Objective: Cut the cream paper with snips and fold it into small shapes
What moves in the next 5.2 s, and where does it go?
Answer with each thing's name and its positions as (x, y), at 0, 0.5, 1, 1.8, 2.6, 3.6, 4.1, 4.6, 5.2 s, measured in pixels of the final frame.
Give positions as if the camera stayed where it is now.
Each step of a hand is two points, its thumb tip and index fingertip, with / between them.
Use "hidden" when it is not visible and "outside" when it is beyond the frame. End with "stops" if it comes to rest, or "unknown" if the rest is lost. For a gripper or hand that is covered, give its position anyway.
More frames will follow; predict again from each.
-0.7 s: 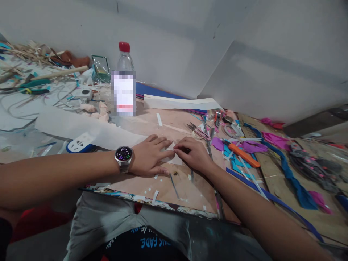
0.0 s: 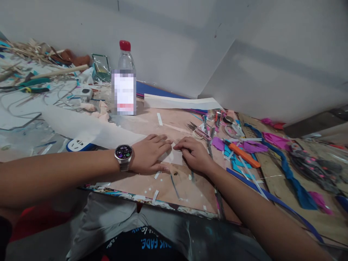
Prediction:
right hand: (183, 149)/(174, 150) (184, 149)/(174, 150) (183, 149)/(174, 150) (185, 148)/(176, 151) (188, 148)/(182, 154) (187, 149)/(182, 153) (185, 148)/(177, 149) (180, 145)/(173, 144) (183, 147)/(174, 146)

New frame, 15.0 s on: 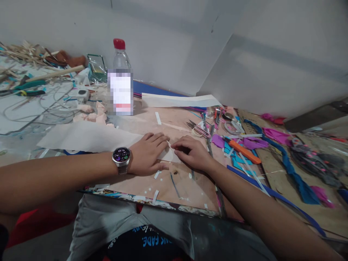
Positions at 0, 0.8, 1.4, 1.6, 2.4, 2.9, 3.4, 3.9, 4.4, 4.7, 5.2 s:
right hand: (175, 150)/(171, 148) (175, 151)/(170, 149) (175, 151)/(170, 149) (176, 150)/(171, 149) (182, 150)/(172, 154) (183, 153)/(177, 159) (184, 153)/(178, 159) (184, 153)/(179, 159) (184, 150)/(172, 148) (184, 149)/(172, 148) (182, 150)/(172, 152)

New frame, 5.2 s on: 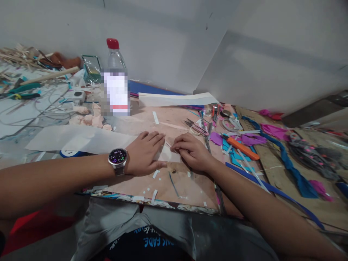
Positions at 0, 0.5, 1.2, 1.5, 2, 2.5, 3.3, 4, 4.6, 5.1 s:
left hand: (168, 165)/(166, 140) (168, 166)/(166, 145) (169, 165)/(167, 142) (168, 165)/(169, 143) (168, 165)/(169, 143) (168, 165)/(169, 142) (167, 168)/(170, 147) (167, 168)/(170, 147) unknown
right hand: (180, 148)/(170, 151) (179, 150)/(169, 152) (179, 150)/(167, 150) (179, 150)/(167, 149) (178, 150)/(167, 149) (179, 147)/(169, 147) (182, 149)/(176, 154) (183, 149)/(182, 156) (183, 148)/(179, 153) (181, 147)/(173, 146)

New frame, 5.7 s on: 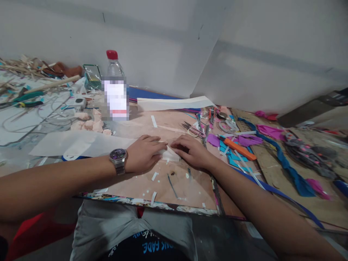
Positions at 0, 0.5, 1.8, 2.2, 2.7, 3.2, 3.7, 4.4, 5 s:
long cream paper strip with a folded end: (101, 145) (101, 145) (106, 145) (106, 142) (109, 140) (123, 151) (117, 162) (129, 176) (133, 176)
left hand: (161, 155)/(168, 149) (161, 151)/(168, 146) (166, 150)/(169, 137) (171, 142)/(173, 135) (173, 135)/(170, 137) (153, 142)/(144, 142) (137, 158)/(132, 153) (137, 163)/(127, 163) (174, 147)/(173, 142)
right hand: (175, 150)/(171, 147) (174, 153)/(171, 147) (180, 144)/(174, 146) (177, 146)/(174, 142) (179, 143)/(177, 136) (183, 137)/(181, 132) (185, 136)/(183, 132) (182, 139)/(180, 134) (178, 146)/(175, 140)

